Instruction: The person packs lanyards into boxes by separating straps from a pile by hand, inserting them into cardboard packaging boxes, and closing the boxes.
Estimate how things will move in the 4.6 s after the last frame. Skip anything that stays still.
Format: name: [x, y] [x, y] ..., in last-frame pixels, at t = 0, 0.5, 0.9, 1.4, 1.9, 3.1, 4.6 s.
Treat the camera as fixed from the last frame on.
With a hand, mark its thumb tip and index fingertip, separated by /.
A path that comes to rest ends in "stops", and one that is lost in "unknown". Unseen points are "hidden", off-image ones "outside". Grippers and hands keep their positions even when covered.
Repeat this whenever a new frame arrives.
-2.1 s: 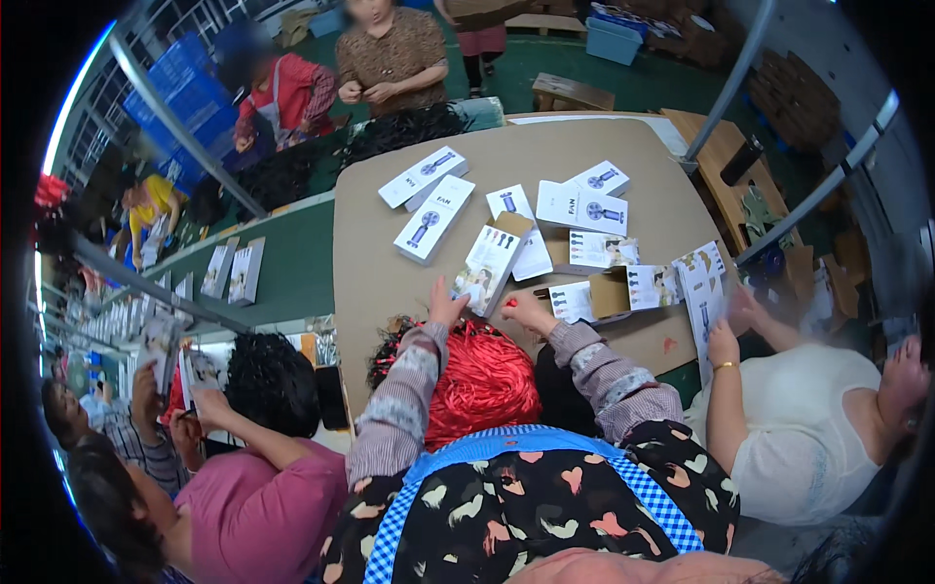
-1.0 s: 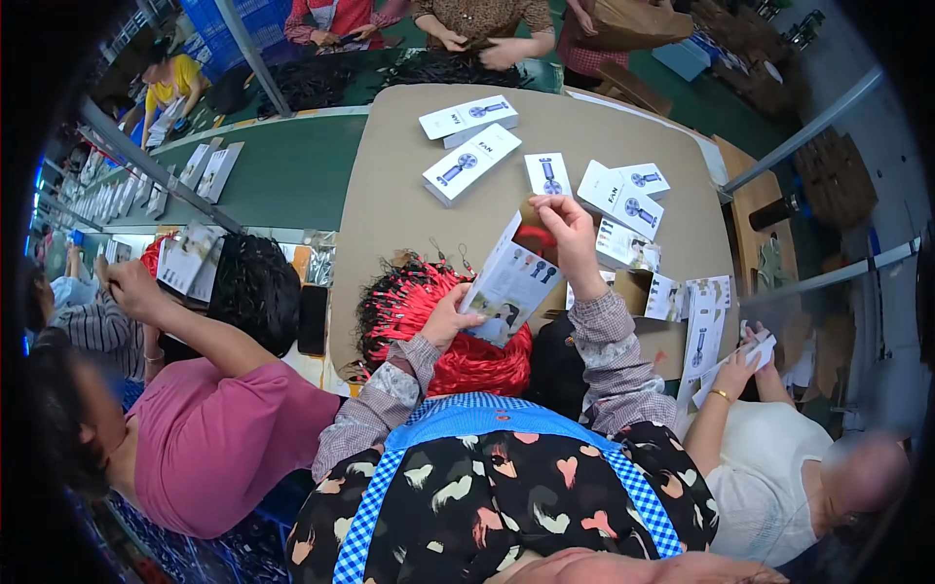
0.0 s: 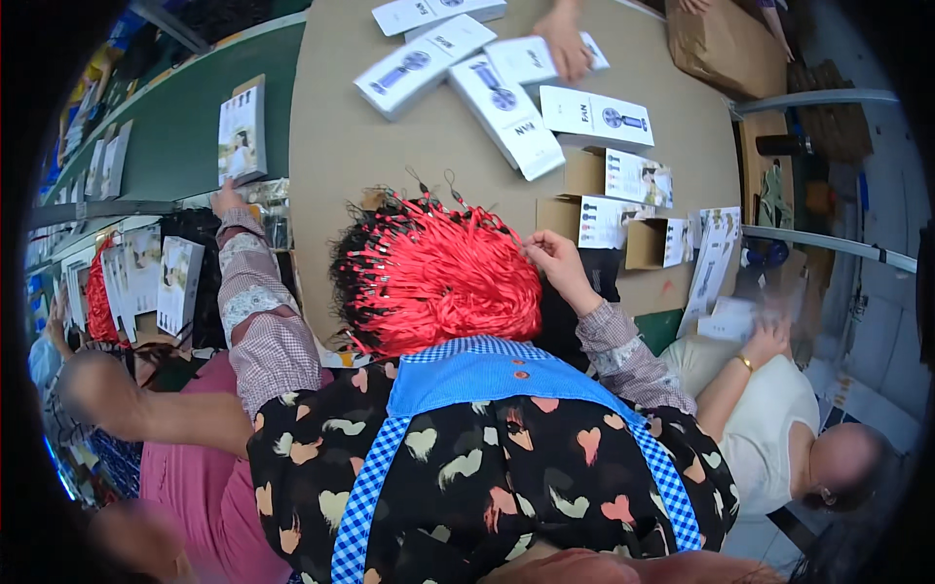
white cardboard fan box: [241, 134] [363, 543] stops
white cardboard fan box: [662, 242] [662, 242] [662, 242] [662, 242] [662, 242] [698, 251] [483, 256]
red lanyard: hidden hidden hidden [630, 275] [536, 264] [642, 230] hidden
left hand: [244, 178]/[235, 181] [318, 193]/[304, 182] [405, 241]/[395, 219] [553, 298]/[558, 299] [525, 250]/[536, 257] [545, 286]/[543, 266] [441, 238]/[407, 198]
right hand: [530, 248]/[527, 247] [523, 302]/[523, 297] [527, 306]/[528, 302] [700, 262]/[699, 257] [526, 299]/[521, 249] [645, 235]/[646, 229] [552, 202]/[552, 174]

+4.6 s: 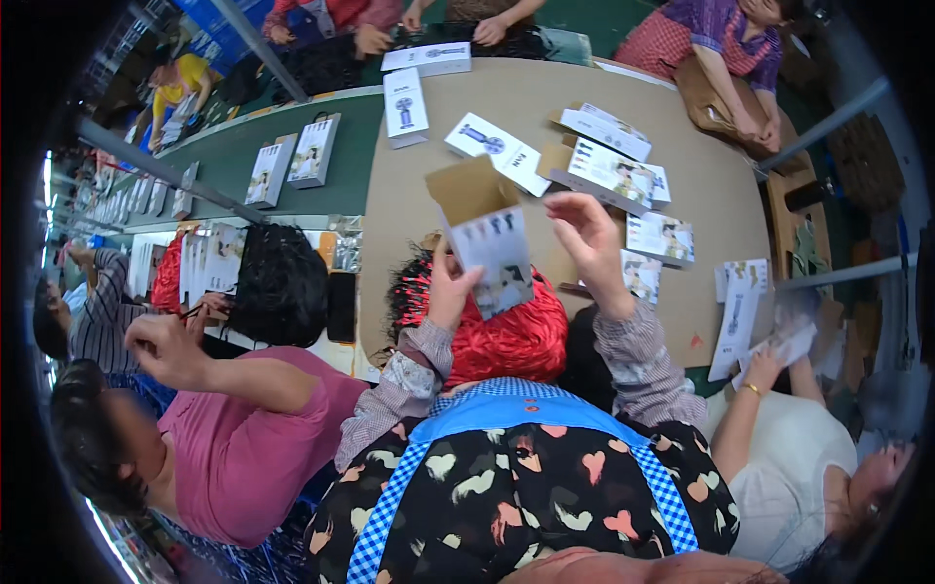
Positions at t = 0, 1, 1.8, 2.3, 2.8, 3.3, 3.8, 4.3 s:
white cardboard fan box: [488, 248] [309, 164] [226, 184] [226, 184] [226, 184] hidden hidden hidden
red lanyard: hidden hidden hidden [638, 307] [561, 315] [570, 294] [582, 299] [622, 323]
left hand: [475, 269]/[451, 237] [309, 185]/[291, 176] [474, 275]/[466, 248] [568, 325]/[569, 335] [565, 315]/[566, 313] [561, 291]/[569, 296] [563, 299]/[567, 307] [575, 283]/[577, 282]
right hand: [553, 226]/[553, 205] [553, 321]/[552, 319] [544, 351]/[544, 346] [690, 294]/[688, 291] [543, 331]/[540, 294] [559, 326]/[562, 281] [598, 297]/[585, 300] [634, 295]/[635, 307]

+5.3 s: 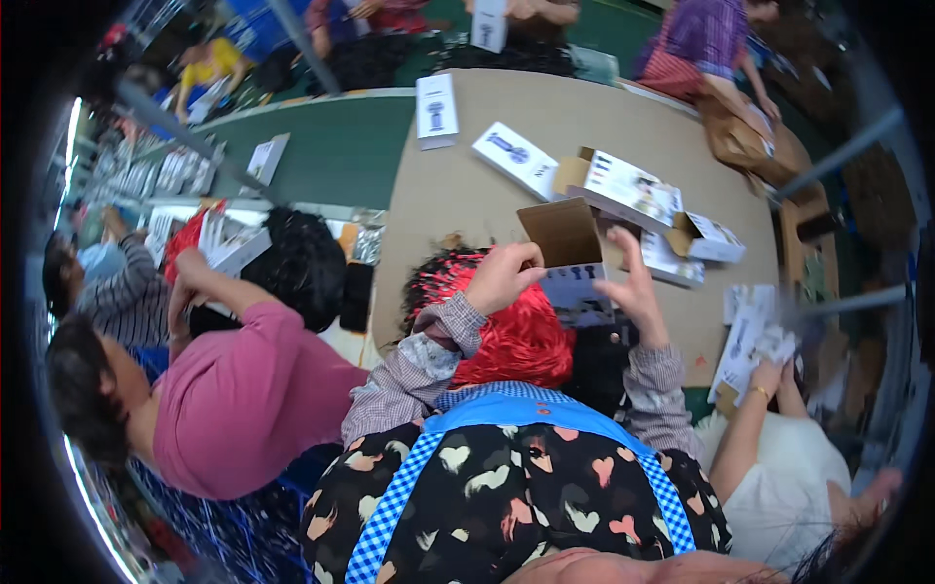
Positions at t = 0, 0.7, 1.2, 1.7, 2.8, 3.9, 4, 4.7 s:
white cardboard fan box: [571, 272] [449, 186] [375, 166] [342, 162] [321, 153] stops
white cardboard fan box: hidden hidden hidden hidden [705, 226] [705, 226] [705, 226] [682, 228]
red lanyard: hidden hidden hidden hidden [631, 314] [630, 271] [644, 259] [685, 247]
left hand: [541, 273]/[536, 271] [438, 242]/[432, 227] [358, 192]/[359, 191] [352, 197]/[332, 197] [590, 336]/[598, 323] [577, 304]/[586, 305] [574, 304]/[583, 305] [576, 302]/[570, 256]
right hand: [597, 284]/[614, 238] [489, 244]/[495, 225] [553, 297]/[551, 290] [565, 317]/[565, 317] [676, 299]/[675, 288] [643, 245]/[642, 246] [648, 239]/[650, 235] [678, 238]/[685, 237]

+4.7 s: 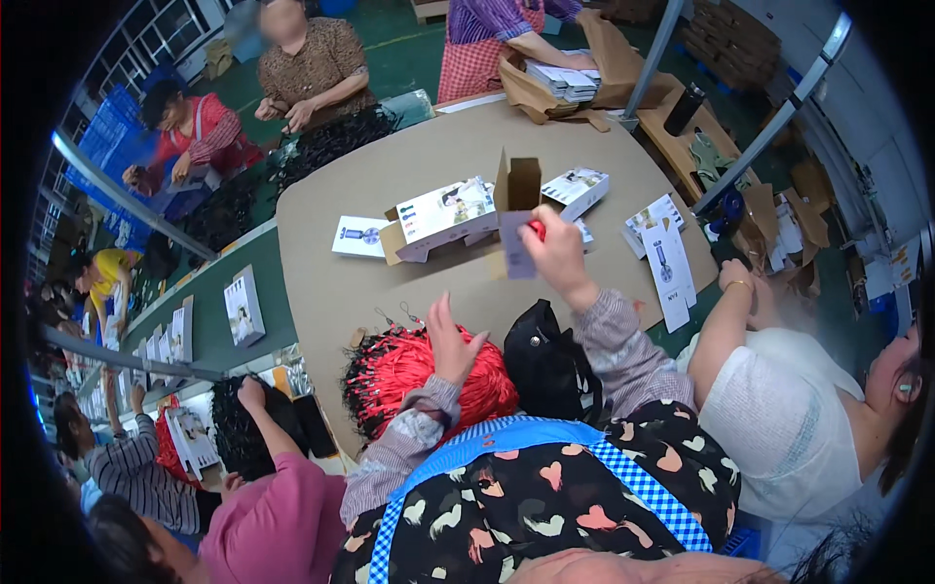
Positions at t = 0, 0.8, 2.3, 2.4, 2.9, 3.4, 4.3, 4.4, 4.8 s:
white cardboard fan box: [519, 219] [429, 331] [247, 305] [194, 336] stops
white cardboard fan box: [576, 190] [576, 190] [576, 190] [576, 190] [576, 190] [576, 190] [576, 190] [576, 190] [551, 212]
red lanyard: [536, 231] [431, 253] hidden hidden hidden hidden hidden hidden hidden
red lanyard: hidden hidden hidden hidden [464, 315] [464, 343] [551, 282] [553, 271] [566, 257]
left hand: [481, 332]/[450, 298] [454, 374]/[431, 344] [274, 345]/[263, 354] [286, 346]/[275, 348] [467, 336]/[458, 303] [455, 343]/[468, 352] [459, 343]/[468, 337] [458, 344]/[466, 337] [449, 344]/[456, 337]
right hand: [525, 227]/[532, 222] [409, 250]/[407, 252] [476, 354]/[477, 350] [473, 356]/[474, 354] [478, 312]/[476, 308] [475, 349]/[466, 320] [552, 240]/[555, 249] [554, 232]/[558, 242] [563, 256]/[566, 264]

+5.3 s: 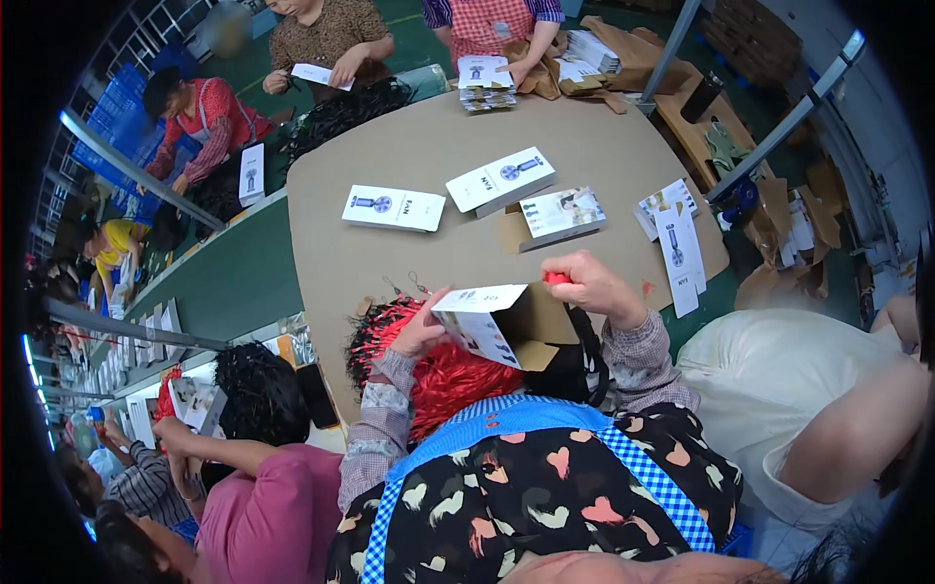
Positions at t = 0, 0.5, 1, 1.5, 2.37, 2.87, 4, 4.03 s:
white cardboard fan box: [494, 321] [491, 324] [478, 316] [321, 262] [261, 266] [205, 306] stops
red lanyard: [557, 277] [561, 187] [508, 235] hidden hidden hidden hidden hidden
left hand: [444, 328]/[451, 295] [445, 356]/[452, 336] [443, 349]/[453, 331] [323, 305]/[332, 293] [271, 303]/[262, 319] [366, 312]/[358, 306] [431, 336]/[429, 327] [431, 336]/[430, 327]
right hand: [552, 288]/[549, 281] [545, 182]/[535, 201] [493, 214]/[487, 214] [487, 240]/[484, 231] [486, 302]/[485, 301] [484, 306]/[486, 304] [503, 336]/[497, 331] [503, 336]/[497, 331]

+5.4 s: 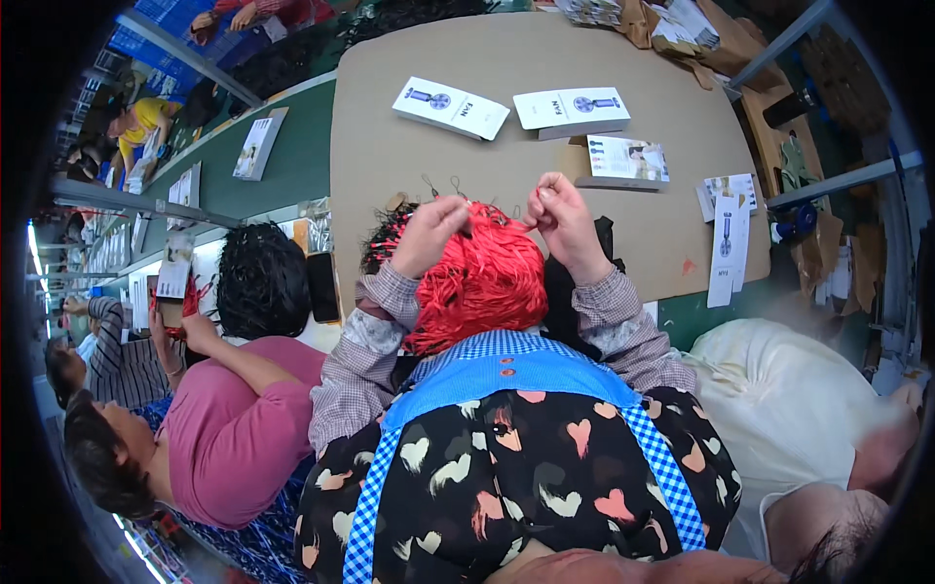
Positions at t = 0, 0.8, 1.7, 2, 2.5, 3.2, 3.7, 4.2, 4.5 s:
white cardboard fan box: [622, 161] [622, 161] [622, 161] [622, 161] [622, 161] [624, 164] [602, 136] [471, 162] [468, 179]
red lanyard: [504, 219] [489, 212] [538, 211] [538, 213] [537, 217] [594, 160] [587, 156] [518, 197] [509, 151]
left hand: [464, 215]/[467, 227] [466, 218]/[477, 221] [466, 279]/[468, 274] [470, 278]/[470, 277] [459, 262]/[462, 262] [451, 260]/[450, 251] [451, 252]/[450, 244] [457, 215]/[418, 186] [465, 243]/[443, 217]
right hand: [540, 193]/[538, 186] [504, 203]/[487, 204] [540, 184]/[544, 196] [542, 183]/[540, 199] [540, 191]/[541, 206] [593, 156]/[595, 158] [586, 154]/[589, 157] [519, 173]/[511, 172] [508, 130]/[487, 127]

